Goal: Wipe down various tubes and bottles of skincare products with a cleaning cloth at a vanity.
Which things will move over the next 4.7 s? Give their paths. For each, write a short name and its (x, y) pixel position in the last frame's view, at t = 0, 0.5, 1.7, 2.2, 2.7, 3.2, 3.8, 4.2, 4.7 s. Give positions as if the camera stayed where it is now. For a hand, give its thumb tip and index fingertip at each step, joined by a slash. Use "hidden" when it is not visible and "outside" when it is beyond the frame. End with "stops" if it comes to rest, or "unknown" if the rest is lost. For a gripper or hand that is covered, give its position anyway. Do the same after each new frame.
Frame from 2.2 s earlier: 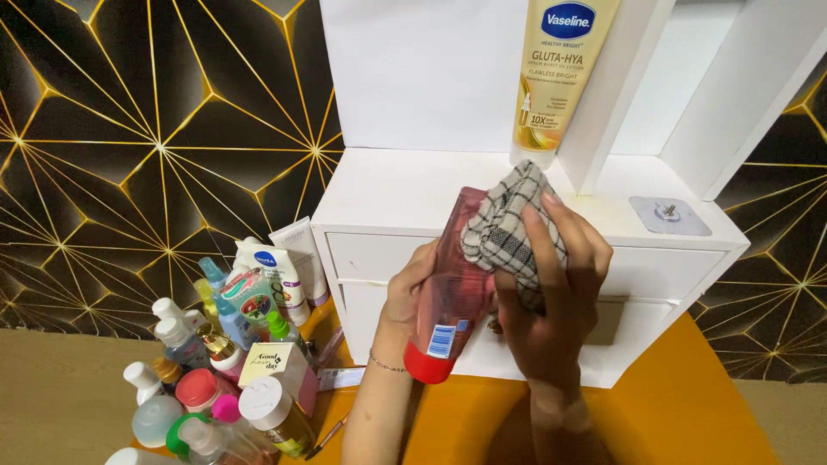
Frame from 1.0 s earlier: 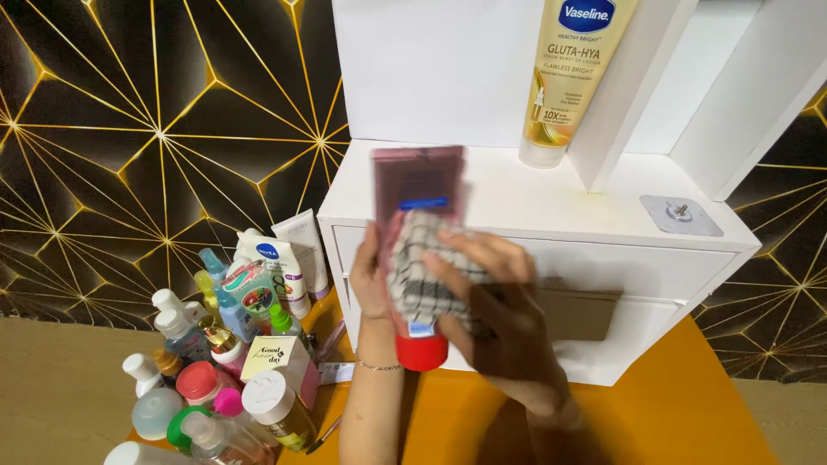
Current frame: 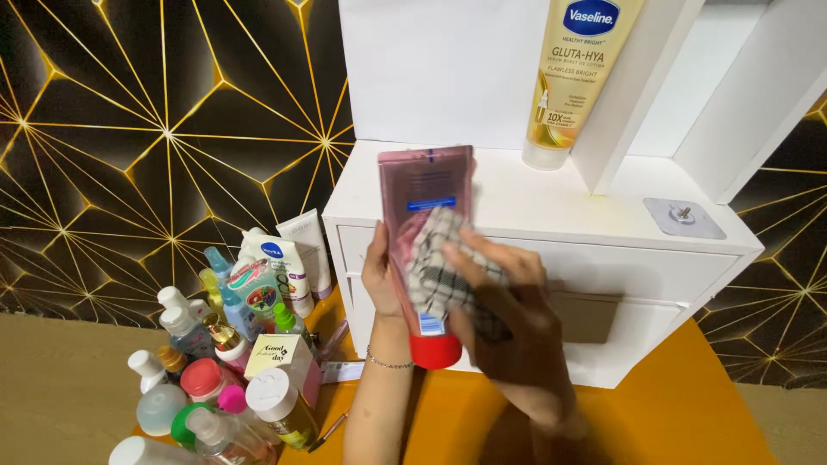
pink Nivea tube with red cap: (429, 253) (406, 247) (437, 273) (392, 243) (406, 263) (439, 232) (390, 219) (450, 241) (440, 236)
checkered cleaning cloth: (452, 274) (435, 301) (455, 278) (425, 308) (454, 281) (513, 260) (429, 291) (479, 245) (465, 262)
left hand: (380, 222)/(421, 194) (346, 223)/(386, 194) (399, 260)/(449, 220) (361, 236)/(384, 181) (391, 233)/(362, 163) (392, 222)/(408, 188) (343, 212)/(344, 178) (405, 216)/(432, 184) (391, 214)/(415, 179)
right hand: (453, 305)/(453, 247) (450, 349)/(426, 289) (452, 321)/(456, 259) (411, 363)/(432, 269) (426, 337)/(451, 231) (478, 292)/(477, 218) (420, 350)/(401, 293) (460, 287)/(445, 257) (462, 306)/(435, 274)

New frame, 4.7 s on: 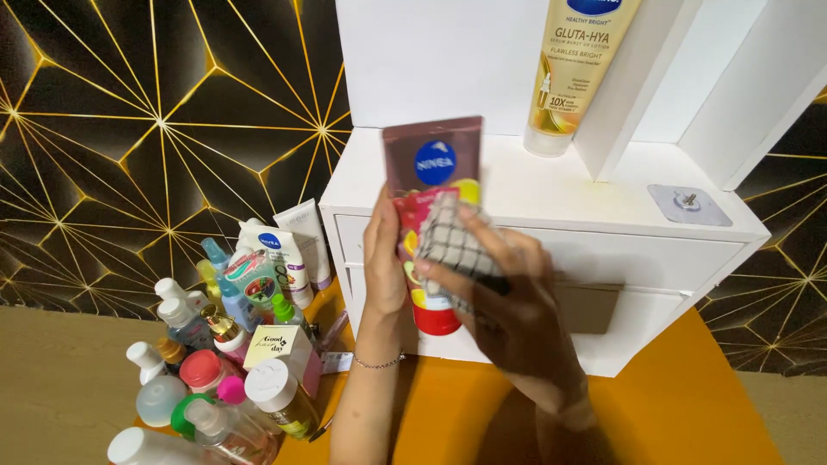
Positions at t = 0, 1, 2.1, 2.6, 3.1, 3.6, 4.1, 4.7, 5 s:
pink Nivea tube with red cap: (434, 226) (425, 224) (462, 249) (405, 225) (403, 219) (469, 257) (395, 223) (470, 257) (390, 225)
checkered cleaning cloth: (457, 252) (445, 252) (490, 230) (436, 269) (433, 275) (501, 240) (428, 284) (497, 232) (424, 282)
left hand: (383, 203)/(408, 168) (377, 208)/(403, 171) (424, 225)/(455, 186) (351, 212)/(372, 175) (345, 210)/(368, 173) (443, 233)/(472, 192) (330, 217)/(352, 181) (436, 229)/(465, 189) (327, 221)/(354, 192)
right hand: (456, 296)/(427, 264) (437, 301)/(413, 269) (467, 281)/(457, 241) (437, 311)/(400, 282) (438, 316)/(398, 292) (468, 283)/(468, 245) (435, 328)/(393, 306) (475, 283)/(471, 245) (421, 325)/(385, 303)

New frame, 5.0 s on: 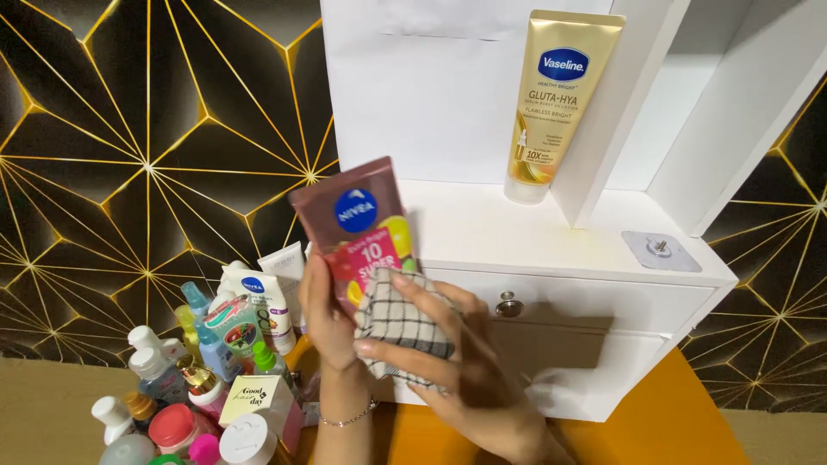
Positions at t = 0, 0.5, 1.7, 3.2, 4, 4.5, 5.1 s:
pink Nivea tube with red cap: (373, 266) (450, 289) (424, 281) (396, 272) (371, 266) (429, 293) (390, 265)
checkered cleaning cloth: (406, 323) (471, 273) (436, 287) (410, 310) (398, 323) (454, 277) (416, 310)
left hand: (312, 263)/(340, 235) (420, 268)/(449, 231) (379, 265)/(411, 228) (344, 260)/(371, 228) (308, 262)/(332, 229) (393, 271)/(424, 236) (334, 257)/(359, 222)
right hand: (404, 366)/(368, 345) (452, 320)/(439, 287) (426, 331)/(409, 301) (415, 351)/(382, 329) (414, 363)/(367, 343) (434, 328)/(419, 297) (414, 353)/(383, 326)

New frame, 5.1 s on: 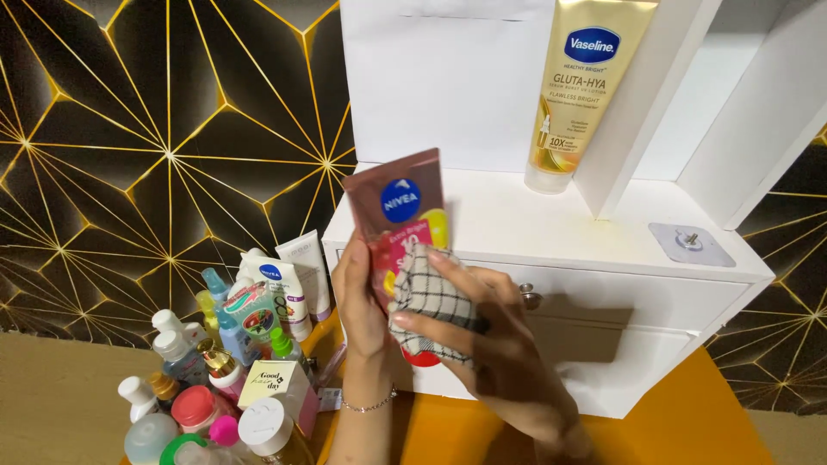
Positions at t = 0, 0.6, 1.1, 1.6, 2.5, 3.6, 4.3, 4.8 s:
pink Nivea tube with red cap: (410, 256) (466, 289) (410, 255) (459, 287) (460, 288) (445, 279) (444, 282) (401, 259)
checkered cleaning cloth: (437, 302) (492, 267) (433, 300) (485, 268) (487, 270) (466, 279) (468, 279) (428, 310)
left hand: (355, 246)/(379, 212) (431, 266)/(462, 227) (358, 244)/(386, 212) (428, 266)/(456, 226) (426, 267)/(460, 240) (399, 263)/(442, 248) (404, 261)/(436, 233) (342, 250)/(380, 245)
right hand: (433, 345)/(404, 318) (463, 313)/(464, 279) (431, 340)/(399, 317) (462, 311)/(455, 282) (466, 309)/(460, 285) (449, 319)/(438, 296) (455, 324)/(438, 297) (428, 346)/(402, 317)

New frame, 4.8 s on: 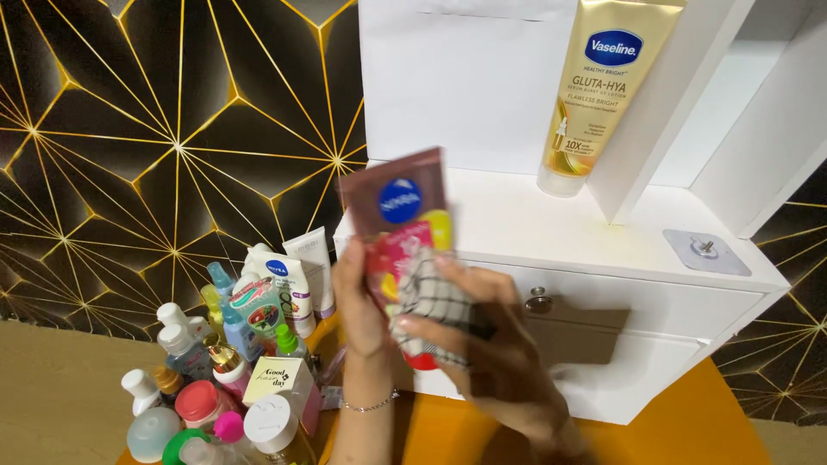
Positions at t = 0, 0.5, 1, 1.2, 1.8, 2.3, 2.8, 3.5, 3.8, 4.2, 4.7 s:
pink Nivea tube with red cap: (408, 256) (464, 287) (409, 255) (434, 264) (425, 255) (483, 290) (431, 259) (409, 256) (487, 143) (537, 45) (529, 87)
checkered cleaning cloth: (437, 307) (497, 267) (434, 304) (458, 288) (447, 308) (509, 274) (449, 307) (444, 319) (546, 229) (572, 161) (549, 175)
left hand: (350, 245)/(388, 241) (432, 258)/(470, 232) (348, 235)/(390, 225) (382, 244)/(414, 244) (358, 238)/(398, 238) (443, 257)/(477, 244) (374, 231)/(412, 232) (374, 233)/(370, 187) (455, 122)/(447, 94) (503, 10)/outside (512, 58)/(506, 45)
right hand: (435, 343)/(412, 314) (471, 317)/(461, 284) (430, 345)/(405, 316) (445, 335)/(424, 301) (446, 354)/(417, 318) (480, 314)/(483, 276) (447, 362)/(414, 323) (435, 360)/(410, 327) (529, 287)/(518, 210) (552, 161)/(552, 87) (533, 163)/(537, 104)

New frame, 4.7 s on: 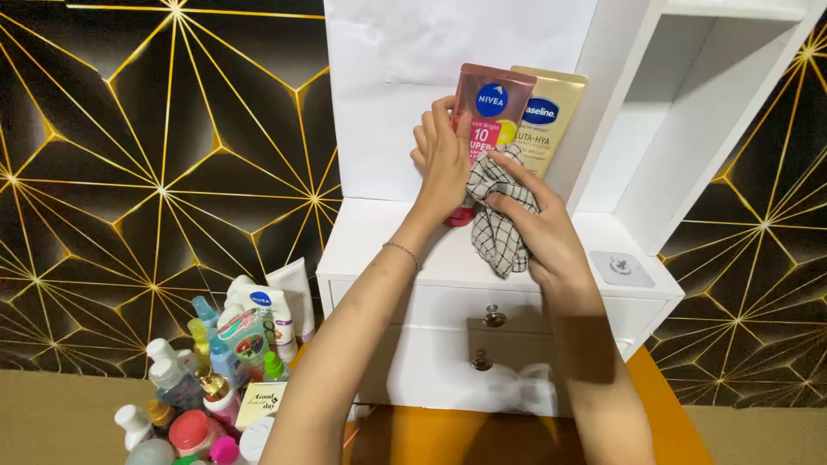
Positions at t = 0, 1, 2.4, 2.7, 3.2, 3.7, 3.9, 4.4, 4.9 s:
checkered cleaning cloth: (501, 211) (517, 224) (370, 218) (264, 232) (271, 247) (262, 221) (293, 209) (466, 262) (471, 304)
white Nivea tube: (274, 320) (274, 320) (274, 320) (274, 320) (268, 312) (216, 243) (222, 195) (413, 252) (435, 300)
left hand: (466, 116)/(461, 104) (465, 191)/(444, 161) (299, 190)/(293, 191) (237, 278)/(241, 270) (232, 290)/(237, 291) (168, 215)/(184, 207) (154, 177)/(164, 146) (376, 164)/(375, 155) (397, 247)/(442, 210)
right hand: (488, 202)/(488, 155) (519, 204)/(542, 155) (361, 229)/(392, 157) (268, 263)/(249, 193) (260, 280)/(228, 226) (266, 254)/(246, 187) (286, 214)/(301, 153) (417, 279)/(458, 180) (436, 349)/(492, 268)

